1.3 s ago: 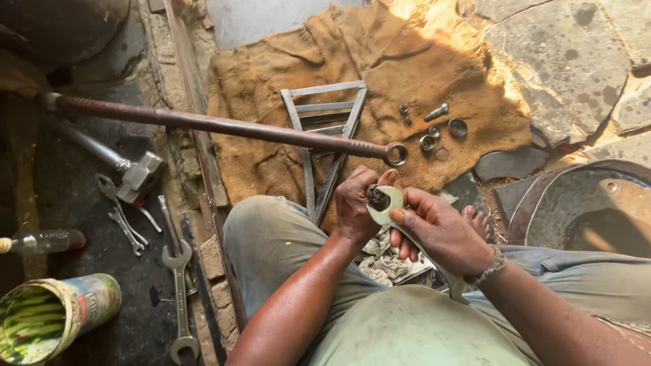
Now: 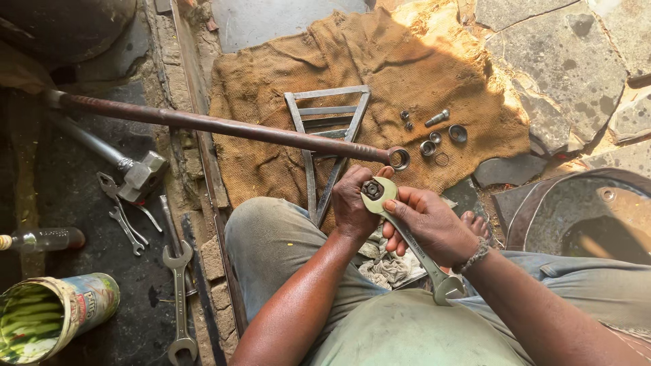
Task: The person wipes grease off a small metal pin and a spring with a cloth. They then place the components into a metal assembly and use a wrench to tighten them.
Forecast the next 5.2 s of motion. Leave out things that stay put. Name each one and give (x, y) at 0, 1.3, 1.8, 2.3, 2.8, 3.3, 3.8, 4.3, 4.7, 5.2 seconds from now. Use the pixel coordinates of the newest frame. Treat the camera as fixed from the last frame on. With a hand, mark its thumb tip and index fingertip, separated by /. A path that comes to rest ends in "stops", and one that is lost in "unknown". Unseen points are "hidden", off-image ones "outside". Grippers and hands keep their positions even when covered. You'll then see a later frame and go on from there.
large open-ended wrench: (413, 244) (461, 230) (444, 242) (440, 244) (446, 233) (464, 221) (432, 224) (469, 229) (436, 223) (471, 236)
small metal pin assembly with nut: (371, 190) (399, 192) (389, 186) (389, 188) (386, 181) (387, 182) (384, 181) (390, 183) stops
left hand: (390, 171)/(373, 190) (403, 201)/(408, 187) (394, 191)/(394, 180) (398, 191)/(396, 183) (391, 181)/(390, 175) (393, 183)/(391, 177) (391, 178)/(390, 175) (397, 184)/(396, 174) stops
right hand: (388, 203)/(379, 212) (439, 196)/(428, 204) (433, 195)/(411, 210) (423, 192)/(403, 208) (428, 202)/(419, 195) (426, 195)/(423, 181) (404, 193)/(405, 188) (422, 192)/(424, 193) (411, 194)/(416, 192) (429, 195)/(436, 200)

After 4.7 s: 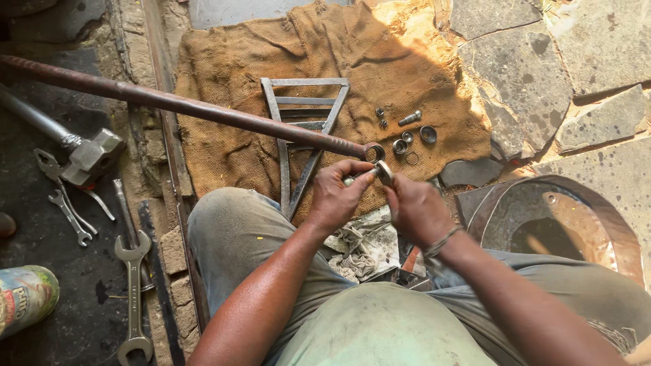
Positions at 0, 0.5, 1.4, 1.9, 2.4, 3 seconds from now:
large open-ended wrench: (409, 219) (442, 232) (433, 237) (407, 223) (439, 234) (406, 225)
right hand: (387, 189)/(390, 188) (405, 191)/(410, 196) (400, 195)/(406, 196) (383, 191)/(385, 186) (399, 191)/(404, 195) (383, 195)/(386, 186)

